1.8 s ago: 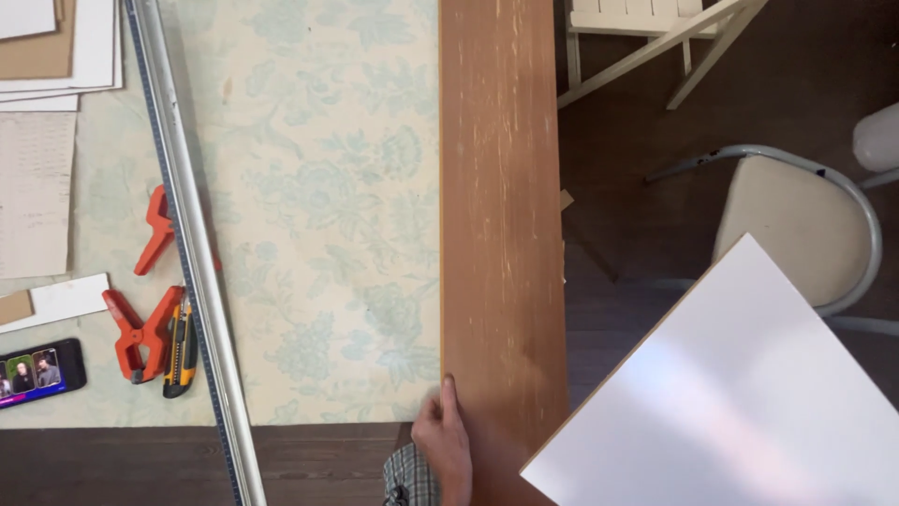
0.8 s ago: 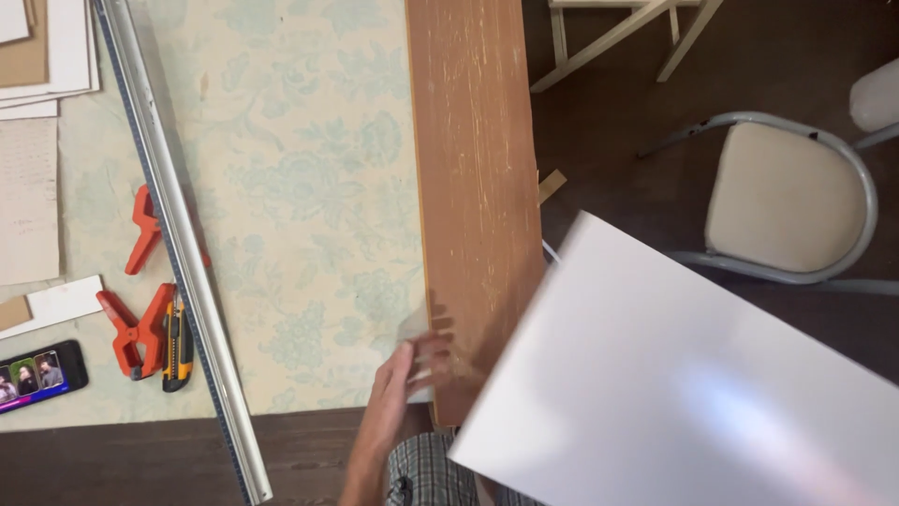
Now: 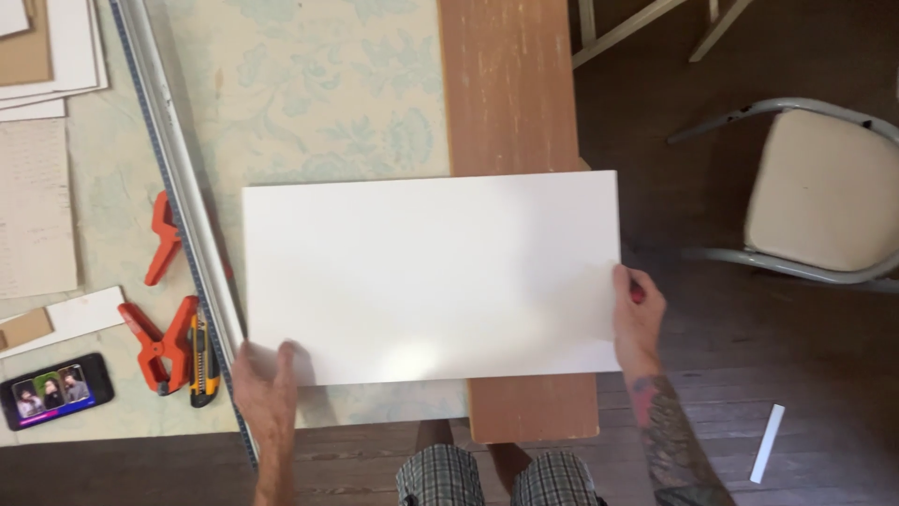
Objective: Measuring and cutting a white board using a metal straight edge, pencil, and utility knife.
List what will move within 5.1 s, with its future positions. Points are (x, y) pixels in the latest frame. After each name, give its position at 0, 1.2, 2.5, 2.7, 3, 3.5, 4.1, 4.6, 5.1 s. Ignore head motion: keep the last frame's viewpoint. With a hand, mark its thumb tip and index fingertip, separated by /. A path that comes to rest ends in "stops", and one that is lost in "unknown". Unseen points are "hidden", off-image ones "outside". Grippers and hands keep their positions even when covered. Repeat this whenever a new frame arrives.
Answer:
long metal straight edge: (184, 225) (184, 225) (258, 211) (283, 172) (410, 181) (552, 217) (552, 230) (559, 231) (560, 231)
orange spring clamp: (164, 235) (164, 235) (164, 235) (164, 235) (164, 235) (164, 235) (164, 235) (184, 204) (595, 435)
small red-handled marking tool: (636, 291) (629, 296) (276, 255) (222, 248) stops
left hand: (289, 342)/(245, 339) (309, 354)/(259, 348) (296, 430)/(267, 428) (312, 384)/(294, 380) (339, 356)/(335, 330) (529, 312)/(522, 272) (230, 265)/(183, 239) (198, 223)/(183, 213) (612, 462)/(584, 413)
right hand: (620, 269)/(613, 276) (615, 271)/(609, 281) (233, 268)/(221, 229) (285, 313)/(285, 311) (422, 310)/(422, 312) (565, 317)/(571, 301) (630, 456)/(623, 443) (581, 445)/(570, 431) (591, 433)/(557, 431)

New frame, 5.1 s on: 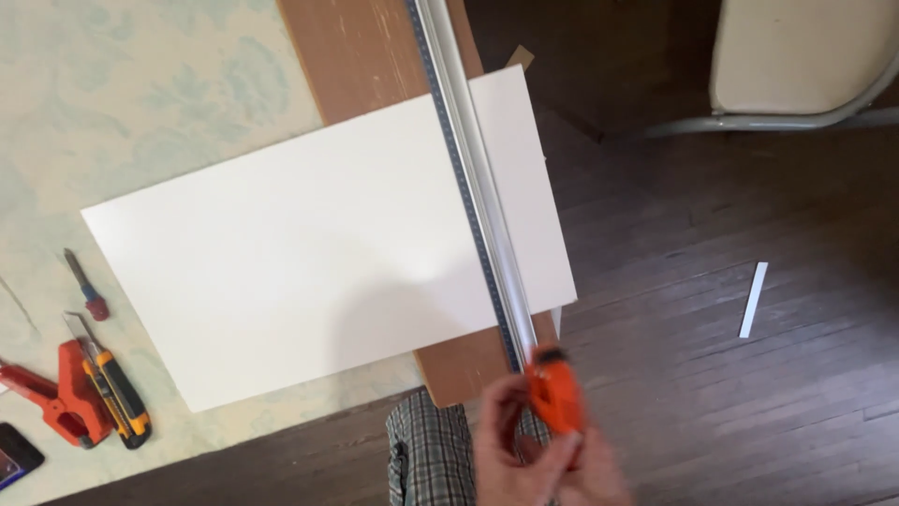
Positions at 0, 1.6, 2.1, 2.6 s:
long metal straight edge: (471, 169) (486, 205) stops
orange spring clamp: (556, 394) hidden hidden outside
left hand: (569, 433)/(535, 380) (546, 385)/(538, 307) stops

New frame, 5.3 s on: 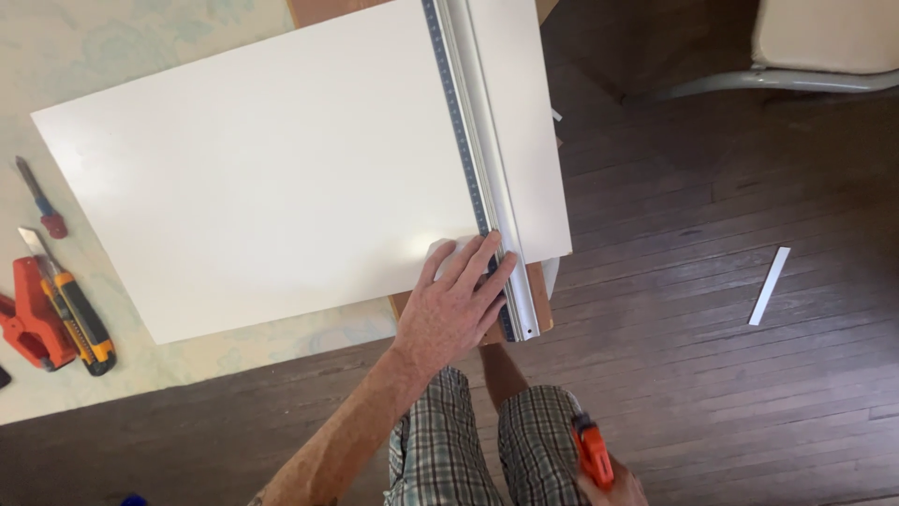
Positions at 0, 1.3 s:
orange spring clamp: (593, 453) (519, 349)
right hand: (572, 457)/(582, 451) (499, 370)/(499, 364)

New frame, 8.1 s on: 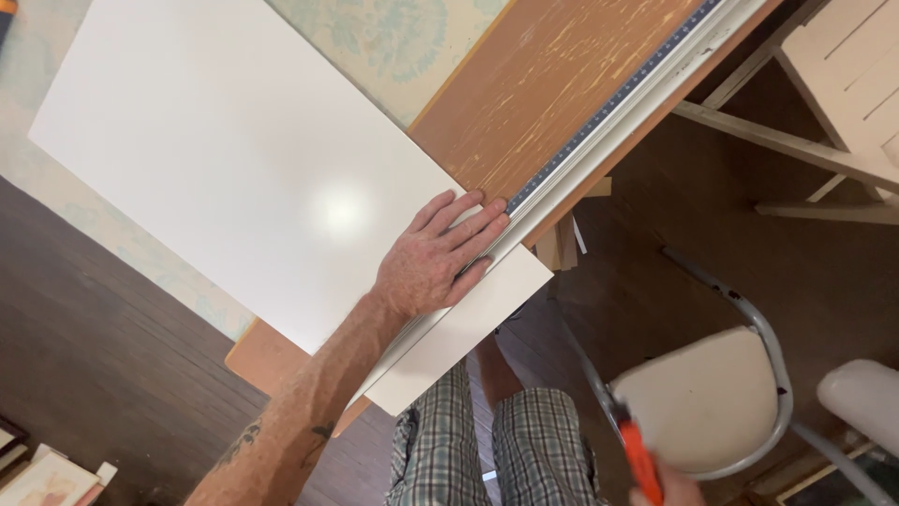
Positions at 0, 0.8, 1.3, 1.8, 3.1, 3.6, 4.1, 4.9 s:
orange spring clamp: (641, 457) (564, 225) (574, 216) (572, 216) (574, 210) (570, 225) stops
yellow and black utility knife: (6, 17) (6, 17) (6, 17) (6, 17) (6, 17) (6, 17) (6, 17) (96, 17)
left hand: (490, 260)/(509, 220) (486, 256)/(507, 215) (487, 257)/(508, 216) (490, 257)/(510, 218) (493, 258)/(514, 215) (491, 259)/(508, 218) (482, 261)/(497, 218) outside
right hand: (639, 471)/(632, 440) (570, 266)/(575, 264) (583, 256)/(585, 254) (582, 258)/(584, 254) (568, 257)/(574, 242) (651, 239)/(645, 227) (472, 368)/(465, 357) (64, 322)/(71, 306)

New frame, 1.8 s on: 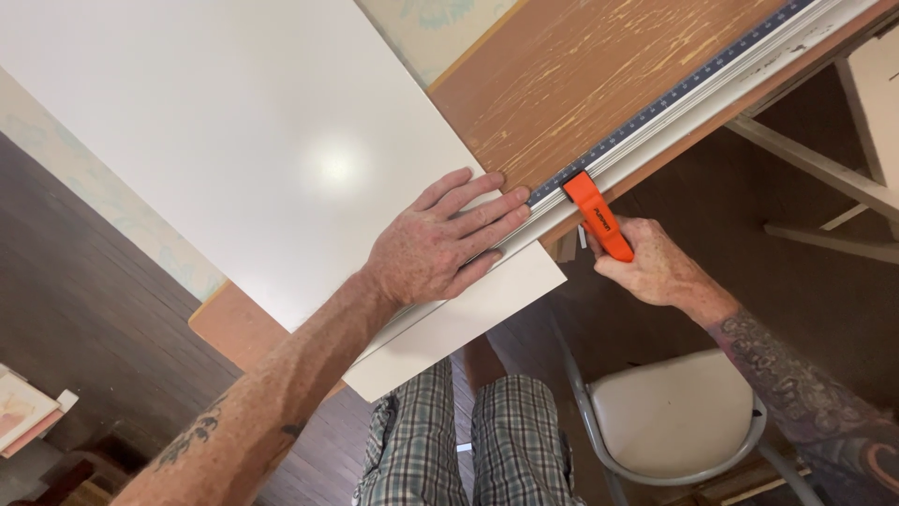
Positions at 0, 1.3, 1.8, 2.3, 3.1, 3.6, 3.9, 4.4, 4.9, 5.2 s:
yellow and black utility knife: outside outside outside outside outside (205, 211) (378, 397) (430, 391) (424, 390) (396, 397)
left hand: (504, 253)/(534, 212) (507, 254)/(539, 210) (504, 255)/(533, 212) (493, 254)/(519, 210) outside (48, 257)/(54, 190) (279, 406)/(325, 354) (359, 343)/(454, 288) (348, 339)/(452, 275) (348, 339)/(452, 274)
right hand: (599, 263)/(602, 260) (592, 266)/(596, 247) (693, 263)/(688, 248) (466, 371)/(459, 357) outside/(9, 244) (10, 229)/(85, 186) (322, 419)/(363, 388) (401, 419)/(417, 405) (399, 414)/(414, 403) (362, 418)/(377, 413)

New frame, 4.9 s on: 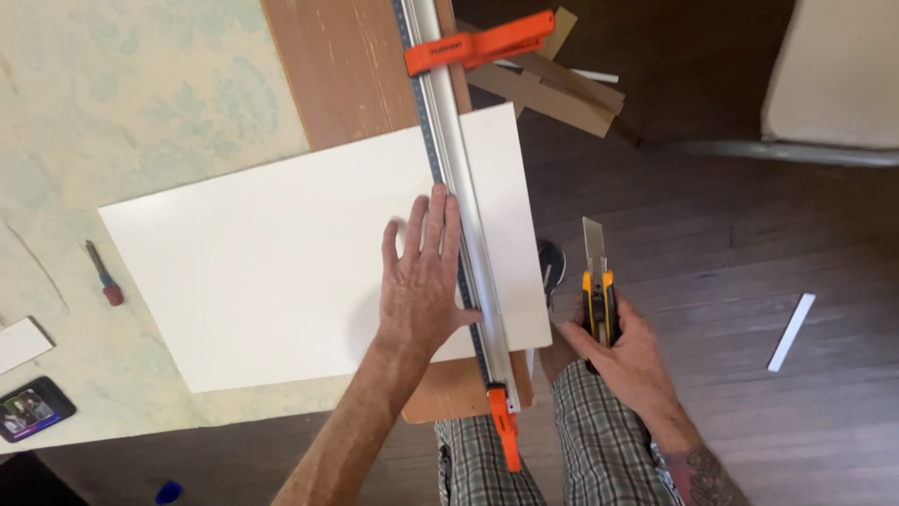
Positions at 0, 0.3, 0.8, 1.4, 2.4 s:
yellow and black utility knife: (600, 298) (588, 332) (533, 420) (506, 296) (442, 209)
right hand: (565, 321)/(574, 305) (554, 354)/(569, 344) (525, 441)/(544, 407) (513, 312)/(530, 253) (464, 230)/(466, 165)

